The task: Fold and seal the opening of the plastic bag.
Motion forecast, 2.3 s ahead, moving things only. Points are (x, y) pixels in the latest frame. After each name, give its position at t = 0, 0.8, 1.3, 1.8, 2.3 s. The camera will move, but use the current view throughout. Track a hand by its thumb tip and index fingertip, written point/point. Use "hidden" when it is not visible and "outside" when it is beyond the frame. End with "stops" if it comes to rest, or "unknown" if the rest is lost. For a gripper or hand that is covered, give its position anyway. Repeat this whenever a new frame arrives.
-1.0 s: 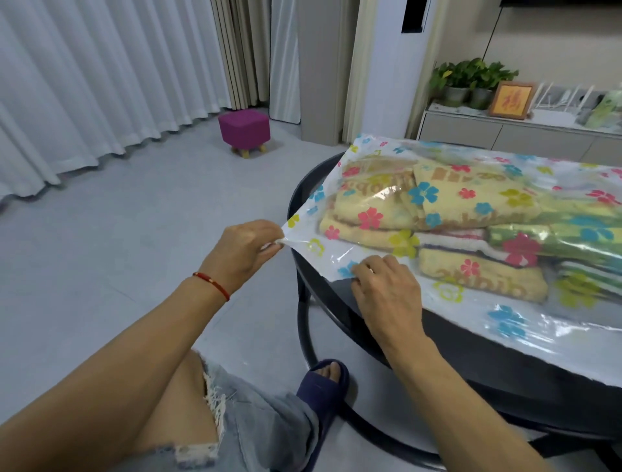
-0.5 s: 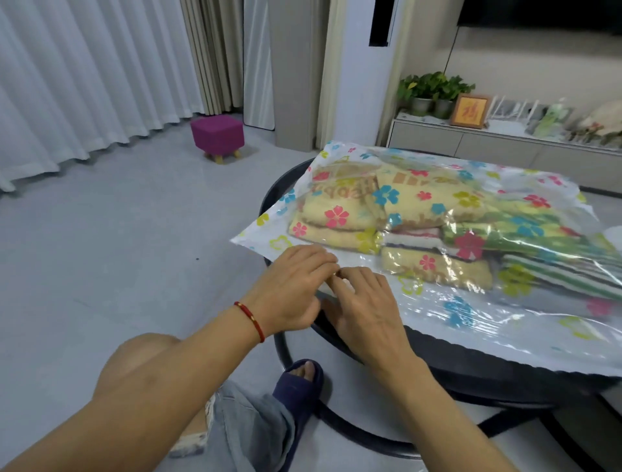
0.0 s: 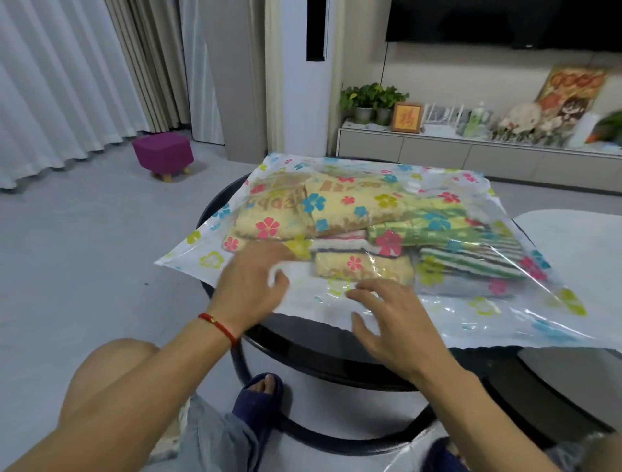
floral plastic storage bag of towels: (367, 232) (348, 233) (351, 232) (362, 242) (364, 240)
left hand: (275, 272)/(290, 255) (174, 264)/(172, 264) (170, 258)/(174, 270) (194, 251)/(193, 240) (260, 286)/(274, 285)
right hand: (357, 316)/(352, 296) (183, 269)/(184, 267) (236, 279)/(237, 287) (306, 292)/(305, 292) (335, 296)/(337, 297)

